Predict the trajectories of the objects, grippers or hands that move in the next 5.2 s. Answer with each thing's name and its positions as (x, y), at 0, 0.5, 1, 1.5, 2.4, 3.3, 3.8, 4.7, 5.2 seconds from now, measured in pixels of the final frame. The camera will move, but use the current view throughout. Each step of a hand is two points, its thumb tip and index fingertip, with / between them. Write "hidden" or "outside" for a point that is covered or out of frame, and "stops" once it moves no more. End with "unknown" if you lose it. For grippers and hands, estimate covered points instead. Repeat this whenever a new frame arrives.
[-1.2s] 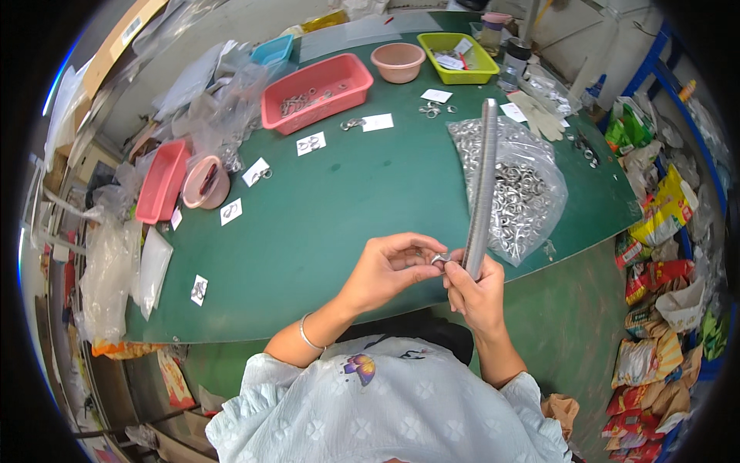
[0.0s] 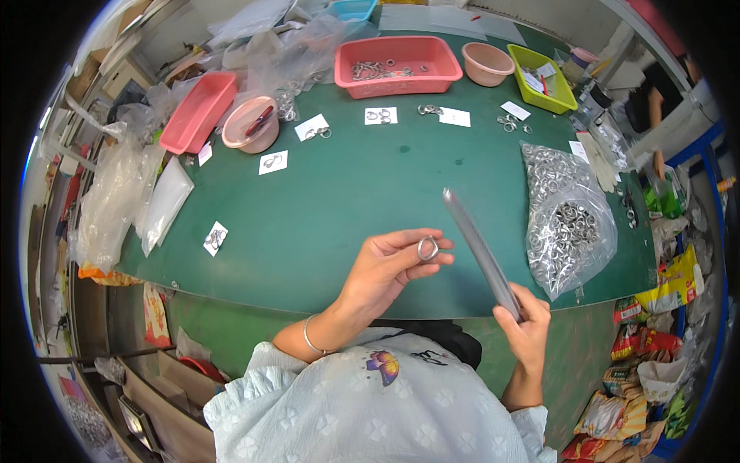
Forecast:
tapered metal ring sizing stick: (483, 257) (473, 279) (441, 283) (435, 283) (429, 282) (432, 274) (439, 273) (464, 247) (454, 250)
silver ring: (428, 248) (431, 247) (469, 290) (468, 291) (471, 296) (469, 287) (463, 282) (355, 197) (359, 190)
left hand: (426, 242)/(440, 232) (425, 252)/(440, 235) (461, 313)/(471, 281) (454, 309)/(463, 281) (453, 316)/(462, 284) (455, 307)/(462, 276) (455, 294)/(461, 274) (336, 190)/(362, 190) (351, 189)/(360, 184)
right hand: (492, 308)/(503, 286) (495, 314)/(507, 292) (474, 321)/(489, 295) (470, 323)/(487, 297) (467, 327)/(484, 296) (467, 318)/(483, 292) (464, 316)/(478, 295) (471, 293)/(470, 286) (463, 295)/(461, 286)

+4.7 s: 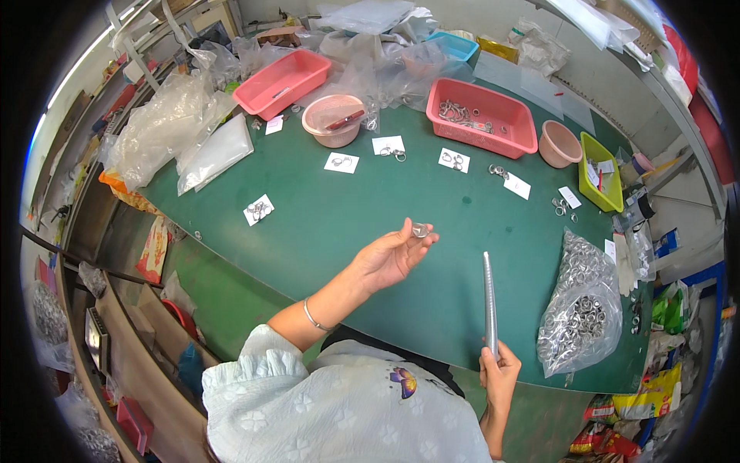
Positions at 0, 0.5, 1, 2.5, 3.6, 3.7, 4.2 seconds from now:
tapered metal ring sizing stick: (490, 307) (481, 307) (479, 308) (535, 350) (518, 331) (517, 332) (498, 349)
silver ring: (420, 230) (422, 224) hidden (417, 151) stops
silver ring: hidden hidden hidden (543, 295) (502, 299) (502, 300) (496, 297)
left hand: (404, 217)/(427, 226) (415, 221)/(422, 218) (383, 143)/(386, 138) (537, 296)/(544, 296) (504, 299)/(511, 301) (502, 300)/(511, 304) (497, 296)/(510, 290)
right hand: (482, 349)/(483, 343) (475, 349)/(475, 340) (471, 348)/(471, 342) (513, 389)/(522, 377) (495, 377)/(501, 362) (494, 377)/(500, 362) (496, 389)/(508, 375)

